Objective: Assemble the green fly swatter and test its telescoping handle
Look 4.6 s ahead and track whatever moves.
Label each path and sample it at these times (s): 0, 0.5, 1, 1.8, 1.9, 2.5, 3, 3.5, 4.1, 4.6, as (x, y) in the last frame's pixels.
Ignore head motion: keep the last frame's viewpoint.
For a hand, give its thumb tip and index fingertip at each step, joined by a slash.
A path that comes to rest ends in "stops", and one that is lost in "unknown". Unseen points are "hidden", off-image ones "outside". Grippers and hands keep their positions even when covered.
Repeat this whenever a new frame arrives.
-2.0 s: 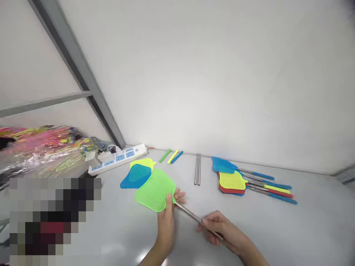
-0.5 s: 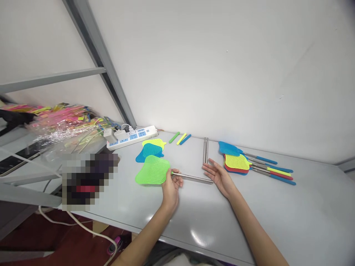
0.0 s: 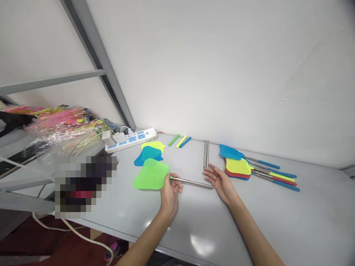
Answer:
green mesh swatter head: (151, 174) (152, 173) (150, 173) (152, 176) (151, 175) (147, 176) (147, 174) (147, 174) stops
telescoping metal rod: (192, 183) (192, 182) (191, 182) (193, 183) (192, 183) (191, 187) (190, 183) (190, 184) (187, 177) (186, 174)
green handle grip: (174, 140) (174, 140) (174, 140) (174, 140) (174, 140) (174, 140) (171, 142) (191, 146) (223, 182) (212, 174)
left hand: (172, 173)/(175, 177) (171, 172)/(174, 176) (170, 172)/(172, 176) (173, 173)/(173, 177) (172, 174)/(173, 178) (170, 174)/(171, 182) (169, 172)/(171, 180) (169, 173)/(170, 181) (161, 168)/(166, 175) (156, 168)/(164, 175)
right hand: (215, 168)/(211, 165) (215, 168)/(212, 162) (214, 168)/(217, 162) (213, 164)/(207, 161) (213, 161)/(207, 158) (176, 141)/(174, 142) (167, 137)/(167, 139) (182, 143)/(182, 145) (230, 173)/(227, 179) (218, 165)/(217, 172)

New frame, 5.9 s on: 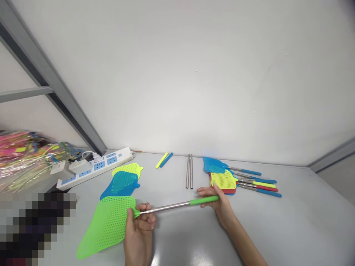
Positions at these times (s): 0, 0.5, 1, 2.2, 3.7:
green mesh swatter head: (109, 224) (108, 227) (109, 200) (125, 186) (115, 200)
telescoping metal rod: (165, 208) (168, 211) (178, 191) (202, 192) (180, 212)
green handle grip: (204, 200) (206, 206) (227, 200) (262, 206) (228, 211)
left hand: (134, 207)/(143, 208) (134, 212)/(141, 203) (132, 188)/(151, 181) (154, 174)/(168, 188) (136, 195)/(153, 218)
right hand: (215, 183)/(203, 194) (222, 182)/(206, 177) (246, 167)/(225, 157) (308, 186)/(317, 188) (297, 203)/(300, 213)

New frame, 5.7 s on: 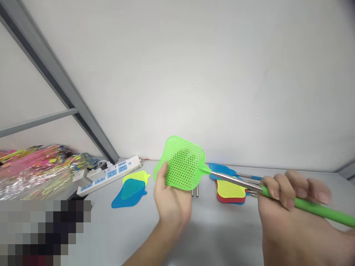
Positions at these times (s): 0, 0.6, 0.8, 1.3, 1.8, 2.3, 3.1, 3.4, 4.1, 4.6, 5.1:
green mesh swatter head: (181, 163) (182, 185) (190, 188) (185, 188) (191, 182) (190, 192) (176, 197) (173, 199) (144, 170) (161, 148) (174, 180)
telescoping metal rod: (236, 181) (240, 189) (253, 191) (244, 191) (244, 185) (242, 185) (223, 186) (222, 185) (197, 170) (212, 162) (235, 177)
green handle grip: (308, 207) (308, 191) (321, 191) (309, 188) (319, 190) (303, 181) (254, 177) (249, 175) (233, 169) (262, 180) (282, 175)
left hand: (165, 162)/(173, 156) (189, 176)/(187, 169) (201, 180)/(195, 170) (195, 175)/(189, 173) (195, 171)/(193, 168) (187, 156)/(177, 139) (223, 189)/(215, 202) (220, 187)/(212, 201) (199, 172)/(206, 170) (209, 177)/(209, 193) (217, 186)/(216, 166)
right hand: outside/(326, 202) outside/(331, 196) outside/(339, 196) outside/(330, 195) outside/(333, 194) (338, 168)/(325, 184) (281, 157)/(269, 179) (274, 157)/(261, 177) (202, 159)/(197, 173) (218, 161)/(203, 157) (239, 159)/(233, 184)

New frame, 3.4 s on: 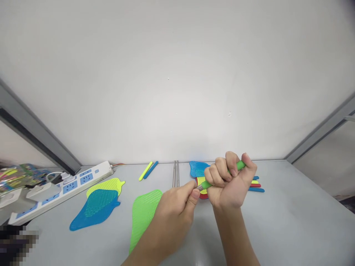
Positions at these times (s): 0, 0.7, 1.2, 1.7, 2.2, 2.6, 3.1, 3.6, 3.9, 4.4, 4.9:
green mesh swatter head: (145, 214) (107, 185) (130, 156) (145, 193) (117, 201) (100, 196) (55, 184) (125, 170) (124, 172) (122, 177) (128, 170)
telescoping metal rod: (199, 188) (174, 175) (188, 167) (210, 180) (195, 185) (184, 187) (221, 164) (187, 190) (189, 187) (189, 184) (192, 180)
green handle grip: (224, 175) (209, 171) (234, 181) (250, 174) (232, 181) (218, 185) (250, 176) (242, 197) (248, 199) (240, 192) (227, 188)
left hand: (197, 190)/(190, 207) (175, 178)/(184, 173) (184, 184)/(185, 200) (192, 192)/(193, 170) (171, 181)/(187, 167) (156, 183)/(178, 167) (84, 171)/(126, 157) (145, 172)/(163, 151) (147, 172)/(165, 150) (157, 175)/(170, 153) (136, 180)/(164, 156)
right hand: (243, 155)/(233, 175) (179, 163)/(174, 179) (194, 164)/(178, 162) (213, 162)/(208, 188) (179, 178)/(185, 188) (172, 174)/(176, 187) (218, 152)/(223, 166) (183, 172)/(188, 196) (185, 170)/(191, 192) (180, 168)/(183, 189) (185, 163)/(185, 181)

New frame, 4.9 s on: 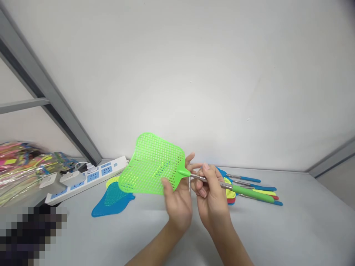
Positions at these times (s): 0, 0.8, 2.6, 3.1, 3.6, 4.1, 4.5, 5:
green mesh swatter head: (154, 166) (172, 174) (141, 206) (139, 204) (137, 201) (108, 198) (122, 176) (117, 176)
telescoping metal rod: (214, 182) (228, 188) (224, 193) (226, 194) (223, 194) (225, 191) (219, 188) (214, 191)
green handle grip: (254, 194) (268, 198) (276, 190) (283, 194) (275, 196) (296, 195) (298, 203) (294, 210)
left hand: (161, 176)/(186, 155) (173, 180)/(172, 167) (202, 184)/(203, 212) (205, 182)/(214, 216) (203, 183)/(209, 210) (184, 173)/(173, 204) (163, 165)/(180, 194) (188, 171)/(200, 197)
right hand: (207, 164)/(207, 182) (218, 169)/(218, 188) (207, 181)/(222, 221) (208, 181)/(222, 221) (204, 182)/(223, 210) (223, 180)/(246, 210) (214, 174)/(222, 210) (207, 178)/(218, 218)

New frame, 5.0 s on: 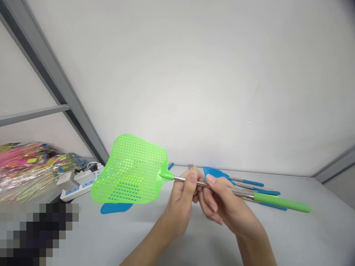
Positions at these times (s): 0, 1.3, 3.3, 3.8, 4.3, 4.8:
green mesh swatter head: (131, 171) (114, 165) (14, 182) outside outside (44, 188)
telescoping metal rod: (214, 187) (205, 179) (153, 180) (144, 184) (144, 190) (170, 197)
green handle grip: (282, 202) (279, 194) (235, 203) (219, 206) (237, 222) (271, 242)
left hand: (191, 169)/(201, 193) (167, 158)/(168, 180) (153, 158)/(172, 178) (148, 163)/(170, 183) (153, 167)/(175, 192) (186, 179)/(194, 205)
right hand: (208, 176)/(217, 211) (213, 173)/(227, 197) unknown

